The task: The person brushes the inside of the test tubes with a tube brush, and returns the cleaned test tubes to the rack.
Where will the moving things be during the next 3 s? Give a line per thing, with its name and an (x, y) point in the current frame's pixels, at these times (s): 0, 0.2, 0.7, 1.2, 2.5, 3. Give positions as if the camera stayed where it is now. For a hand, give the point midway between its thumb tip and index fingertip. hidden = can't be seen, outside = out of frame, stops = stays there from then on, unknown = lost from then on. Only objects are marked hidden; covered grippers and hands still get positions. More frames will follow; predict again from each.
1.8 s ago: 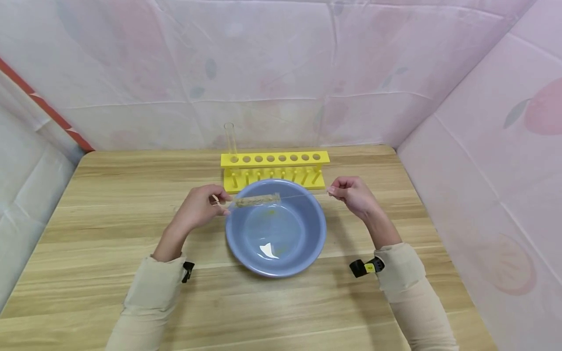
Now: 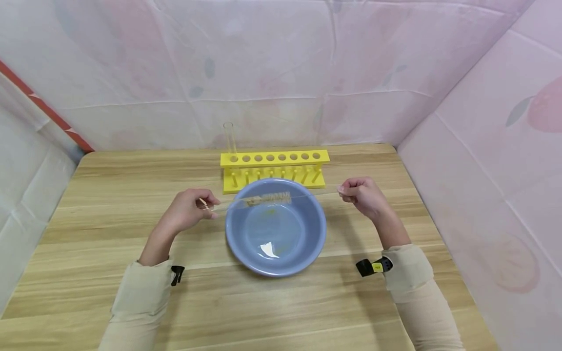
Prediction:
wire-handled tube brush: (293, 196) (295, 196) (310, 192) (302, 195) (292, 197) (287, 195)
right hand: (351, 192) (354, 192) (367, 190) (359, 192) (348, 193) (342, 191)

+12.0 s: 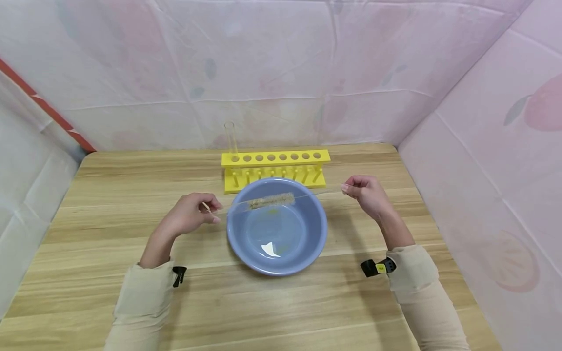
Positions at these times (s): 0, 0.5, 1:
clear glass test tube: (217, 212) (204, 213) (214, 213)
wire-handled tube brush: (298, 196) (313, 196) (304, 198)
left hand: (224, 217) (212, 219) (221, 219)
right hand: (354, 190) (369, 191) (359, 193)

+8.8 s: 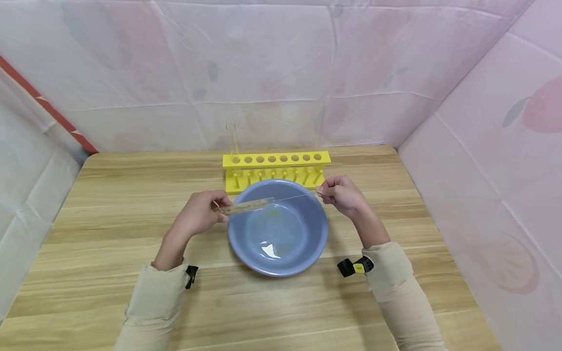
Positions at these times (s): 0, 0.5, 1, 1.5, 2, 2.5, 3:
clear glass test tube: (228, 210) (227, 210) (226, 210) (222, 211) (219, 213) (216, 213) (212, 214)
wire-handled tube brush: (273, 201) (278, 200) (282, 198) (286, 200) (291, 198) (293, 199) (299, 200)
left hand: (234, 216) (232, 216) (230, 216) (227, 218) (224, 218) (223, 219) (218, 220)
right hand: (330, 193) (334, 190) (339, 187) (345, 193) (347, 191) (350, 192) (355, 193)

